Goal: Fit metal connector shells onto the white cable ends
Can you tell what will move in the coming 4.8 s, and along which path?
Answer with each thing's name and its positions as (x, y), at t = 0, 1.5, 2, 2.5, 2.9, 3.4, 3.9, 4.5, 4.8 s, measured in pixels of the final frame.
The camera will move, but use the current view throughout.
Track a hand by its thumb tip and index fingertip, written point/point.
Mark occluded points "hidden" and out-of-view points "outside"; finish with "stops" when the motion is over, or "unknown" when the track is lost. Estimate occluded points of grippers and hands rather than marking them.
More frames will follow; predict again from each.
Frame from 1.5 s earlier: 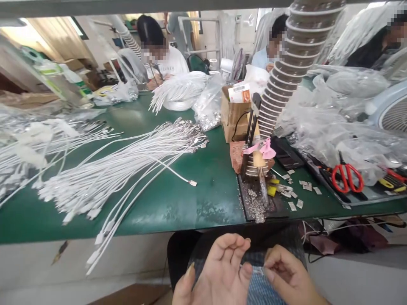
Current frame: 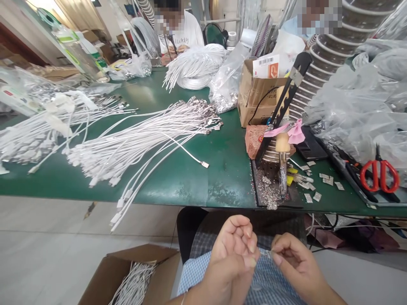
left hand: (257, 265)/(247, 224) (245, 243)/(247, 239) (250, 238)/(253, 238) (247, 232)/(257, 222) (255, 237)/(257, 230) (256, 239)/(258, 238) (256, 238)/(258, 237) (257, 239)/(258, 238) (256, 239)/(258, 241)

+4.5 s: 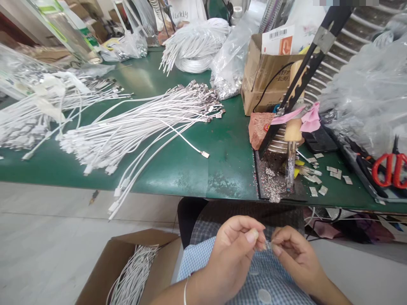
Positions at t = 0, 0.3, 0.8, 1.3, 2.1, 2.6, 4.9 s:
left hand: (258, 234)/(260, 232) (257, 234)/(259, 236) (257, 232)/(260, 230) (257, 233)/(259, 238) (250, 227)/(259, 237) (247, 222)/(253, 239) outside/(265, 289)

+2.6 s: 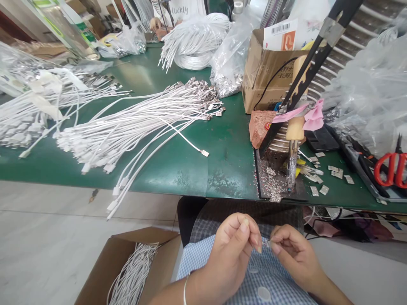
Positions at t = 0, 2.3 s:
left hand: (248, 222)/(253, 240) outside/(265, 289)

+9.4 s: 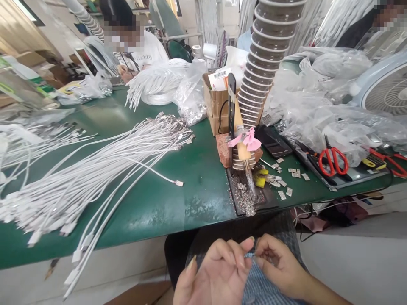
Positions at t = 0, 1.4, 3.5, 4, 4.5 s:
short white cable with metal USB plug: (251, 255) (255, 253) (241, 252) (251, 254) (253, 254)
left hand: (197, 255)/(227, 263) (200, 254)/(229, 255) unknown

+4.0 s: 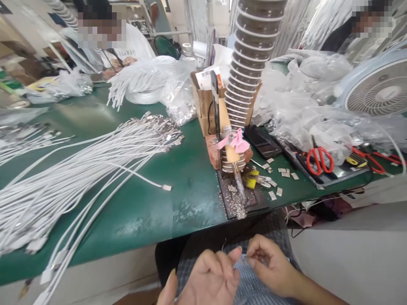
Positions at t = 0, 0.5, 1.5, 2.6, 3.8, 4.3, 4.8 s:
short white cable with metal USB plug: (242, 258) (244, 259) (246, 269) (249, 276) (197, 254) (199, 260) (204, 278)
right hand: (246, 261)/(250, 261) (249, 260)/(250, 265) (278, 213)/(262, 234) (267, 261)/(261, 259) unknown

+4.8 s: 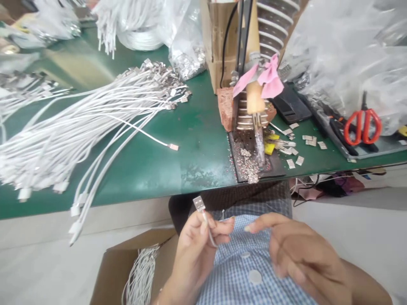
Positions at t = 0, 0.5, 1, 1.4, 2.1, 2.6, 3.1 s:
short white cable with metal USB plug: (209, 229) (210, 233) (211, 232) (212, 232) (213, 232) (214, 231) (190, 229)
left hand: (208, 224)/(213, 228) (208, 223)/(214, 228) (211, 223)/(217, 228) (213, 222)/(218, 227) (215, 221)/(219, 226) (216, 221)/(220, 225) (201, 223)/(199, 225)
right hand: (295, 272)/(286, 291) (272, 280)/(267, 287) (278, 250)/(276, 281) (276, 242)/(278, 276) (278, 249)/(273, 278) (275, 245)/(274, 275) (278, 245)/(274, 271)

